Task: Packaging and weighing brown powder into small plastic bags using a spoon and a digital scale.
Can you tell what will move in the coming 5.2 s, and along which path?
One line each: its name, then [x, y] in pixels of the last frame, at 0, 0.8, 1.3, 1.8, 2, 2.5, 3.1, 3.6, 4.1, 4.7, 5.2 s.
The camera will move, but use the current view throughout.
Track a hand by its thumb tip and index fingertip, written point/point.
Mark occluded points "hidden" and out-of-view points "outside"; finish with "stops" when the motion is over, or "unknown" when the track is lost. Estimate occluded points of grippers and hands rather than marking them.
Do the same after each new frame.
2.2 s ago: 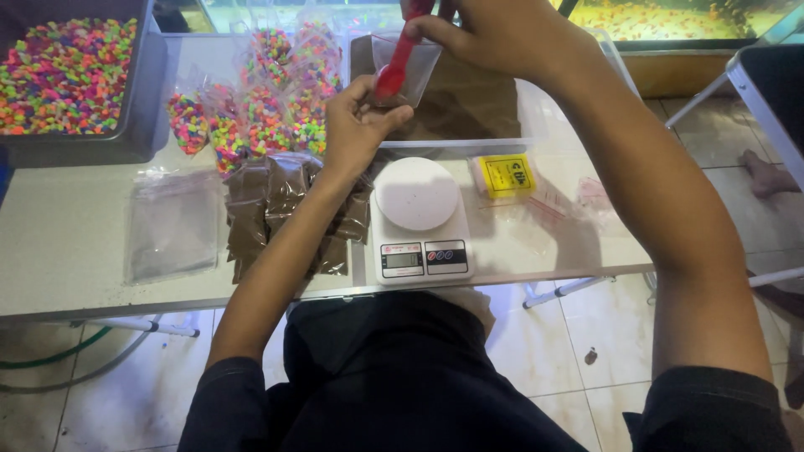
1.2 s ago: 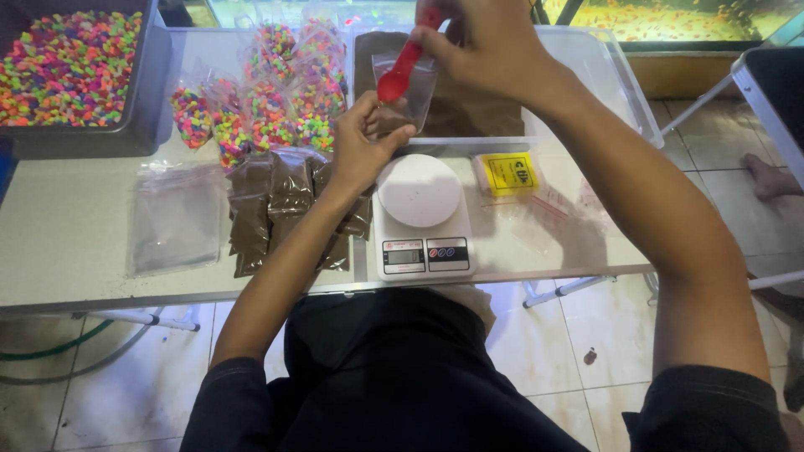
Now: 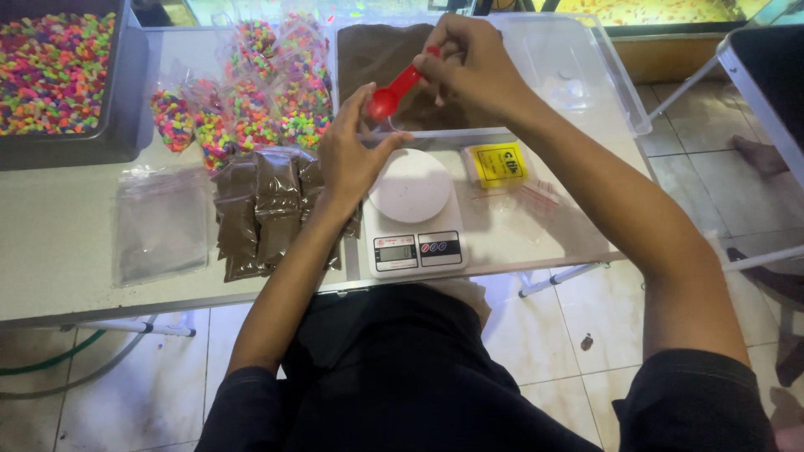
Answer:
red plastic spoon: [403, 82] [464, 103] [462, 91] [475, 79] [470, 78] [440, 67] [414, 73] [455, 60] [496, 162] [491, 167] [484, 137]
small clear zip bag: [377, 123] [381, 137] [368, 115] [378, 112] [384, 100] [395, 81] [410, 95] [390, 114] [388, 156] [395, 178] [394, 173]
left hand: [413, 136]/[372, 85] [414, 154]/[386, 103] [396, 131]/[365, 81] [406, 128]/[376, 83] [412, 120]/[384, 76] [417, 102]/[390, 58] [413, 108]/[413, 60] [391, 101]/[384, 88] [354, 146]/[363, 140] [409, 169]/[399, 170] [412, 174]/[389, 164]
right hand: [415, 56]/[428, 60] [476, 99]/[476, 104] [478, 85]/[468, 93] [492, 80]/[480, 84] [490, 79]/[478, 85] [461, 68]/[445, 74] [434, 63]/[428, 51] [473, 69]/[466, 59] [507, 173]/[509, 164] [505, 172]/[504, 165] [492, 141]/[490, 132]

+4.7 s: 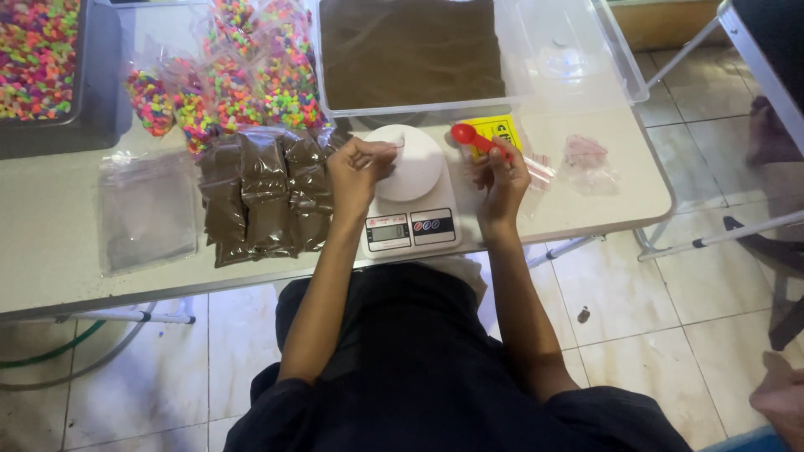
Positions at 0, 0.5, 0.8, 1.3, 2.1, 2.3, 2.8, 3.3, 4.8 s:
red plastic spoon: [481, 142] [472, 110] [421, 81] [426, 60] [440, 35] [438, 60] [421, 117] [407, 125] [426, 59]
small clear zip bag: [382, 157] [381, 151] [378, 153] [378, 141] [377, 139] [377, 139] [378, 140] [381, 141] [375, 145]
left hand: [396, 146]/[386, 148] [400, 151]/[376, 142] [396, 153]/[373, 143] [406, 144]/[376, 121] [404, 144]/[374, 116] [402, 145]/[372, 115] [408, 145]/[373, 111] [407, 141]/[379, 114] [409, 149]/[379, 129]
right hand: [495, 147]/[495, 140] [481, 115]/[479, 105] [422, 69]/[419, 70] [441, 47]/[434, 46] [461, 32]/[454, 30] [456, 51]/[446, 53] [440, 100]/[431, 100] [403, 120]/[400, 117] [443, 61]/[437, 51]

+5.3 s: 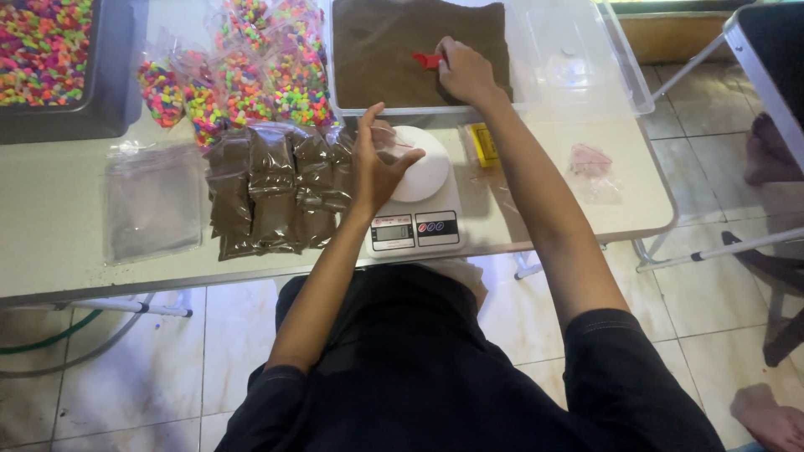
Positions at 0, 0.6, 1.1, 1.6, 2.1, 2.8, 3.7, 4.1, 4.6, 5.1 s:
red plastic spoon: [433, 60] [426, 69] [441, 52] [447, 54] [432, 55] [421, 113] [455, 93] [474, 95] stops
small clear zip bag: [387, 144] [384, 144] [386, 144] [388, 140] [381, 139] [388, 142] [392, 140] [388, 139] [380, 127] [382, 127]
left hand: [424, 155]/[382, 107] [413, 146]/[381, 108] [414, 148]/[378, 101] [416, 146]/[391, 113] [411, 141]/[381, 105] [417, 145]/[378, 103] [401, 153]/[396, 119] [406, 148]/[386, 109] [382, 127]/[374, 105] [409, 147]/[367, 103]
right hand: [441, 59]/[439, 58] [433, 65]/[431, 66] [451, 51]/[449, 53] [457, 54]/[456, 58] [442, 56]/[436, 58] [433, 110]/[430, 110] [463, 101]/[465, 96] [479, 99]/[487, 95] [482, 99]/[483, 95] [489, 95]/[485, 90]

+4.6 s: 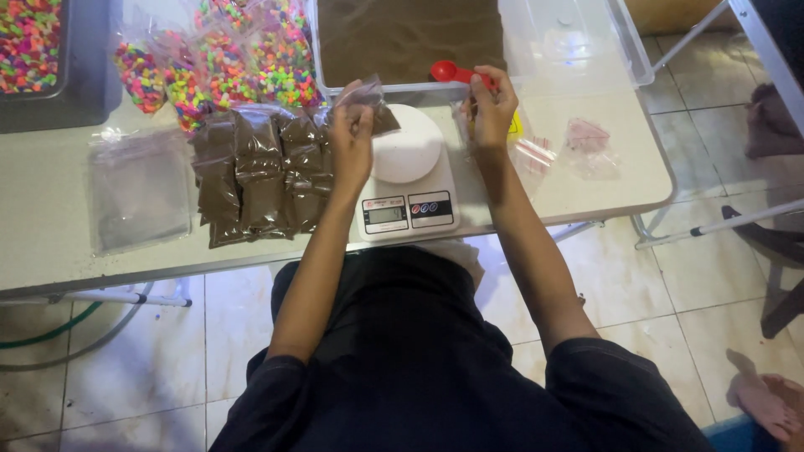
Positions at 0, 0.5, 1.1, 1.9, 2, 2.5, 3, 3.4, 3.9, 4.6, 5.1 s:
red plastic spoon: [462, 75] [464, 74] [463, 69] [433, 63] [433, 60] [416, 61] [434, 41] [438, 21] [400, 52] [412, 11] [399, 2]
small clear zip bag: [368, 108] [370, 108] [358, 102] [368, 134] [368, 135] [377, 137] [378, 136] [359, 79] [355, 23] [371, 21] [386, 26]
left hand: [369, 108]/[361, 84] [398, 127]/[353, 83] [387, 118]/[357, 85] [391, 124]/[371, 100] [391, 123]/[367, 103] [389, 122]/[390, 117] [388, 123]/[387, 111] [392, 78]/[365, 67] [383, 34]/[354, 33] [397, 37]/[363, 34] [408, 47]/[392, 9]
right hand: [473, 75]/[475, 71] [481, 71]/[476, 66] [474, 73]/[472, 63] [446, 63]/[441, 55] [444, 62]/[439, 53] [413, 62]/[414, 56] [436, 39]/[433, 33] [464, 28]/[452, 5] [411, 51]/[409, 44] [421, 15]/[415, 6] [429, 2]/outside

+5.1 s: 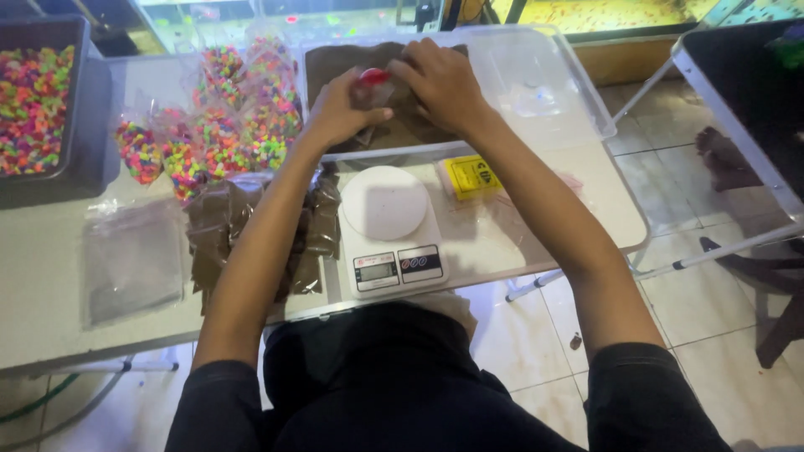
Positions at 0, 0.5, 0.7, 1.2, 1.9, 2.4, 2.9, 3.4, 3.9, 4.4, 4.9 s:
red plastic spoon: [382, 75] [403, 104] [388, 104] [420, 75] [391, 67] [404, 164] [468, 189] [459, 191] [459, 189] [381, 117] [408, 94]
small clear zip bag: [371, 94] [331, 94] [335, 94] [360, 92] [377, 87] [379, 186] [382, 203] [369, 199] [369, 208] [361, 211] [361, 191]
left hand: [392, 112]/[376, 79] [361, 101]/[332, 92] [364, 105]/[335, 97] [386, 109]/[354, 95] [389, 123]/[387, 82] [402, 198]/[389, 161] [393, 215]/[376, 181] [378, 200]/[360, 174] [365, 203]/[373, 198] [376, 216]/[357, 189] [391, 190]/[375, 174]
right hand: [409, 74]/[396, 61] [410, 104]/[406, 98] [391, 106]/[388, 101] [423, 78]/[418, 73] [404, 76]/[392, 68] [407, 161]/[414, 151] [482, 192]/[485, 194] [474, 192]/[474, 188] [471, 190]/[469, 188] [379, 110]/[375, 112] [415, 85]/[412, 82]

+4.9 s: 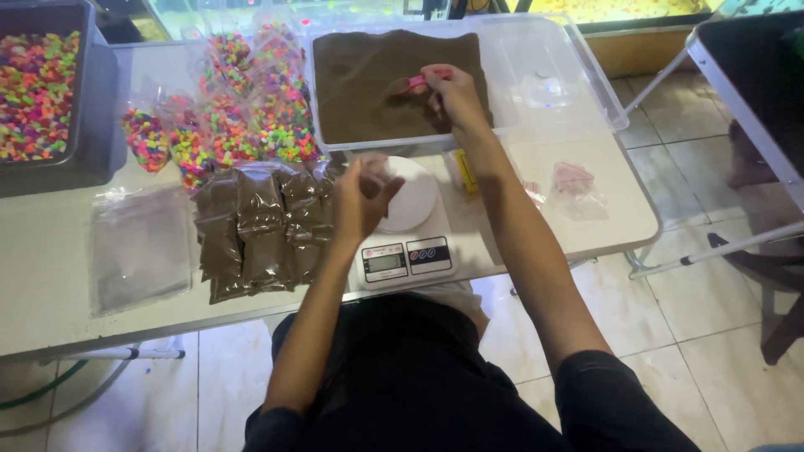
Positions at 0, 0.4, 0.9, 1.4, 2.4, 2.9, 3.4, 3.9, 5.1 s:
red plastic spoon: [418, 82] [430, 54] [399, 54] [391, 101] [380, 67] [391, 110] [413, 77] [383, 66] hidden
small clear zip bag: [372, 180] [368, 93] [368, 79] [337, 86] [363, 78] [345, 80] [349, 86] [361, 84] [383, 194]
left hand: [403, 179]/[385, 163] [391, 106]/[369, 95] [389, 95]/[368, 80] [361, 101]/[335, 89] [387, 93]/[362, 77] [367, 92]/[340, 83] [370, 98]/[342, 86] [385, 99]/[359, 82] [398, 212]/[383, 167]
right hand: [425, 72]/[422, 70] [445, 50]/[436, 45] [409, 56]/[400, 52] [391, 99]/[384, 101] [384, 64]/[372, 62] [389, 101]/[382, 105] [416, 68]/[407, 67] [384, 63]/[376, 62] [474, 153]/[484, 148]

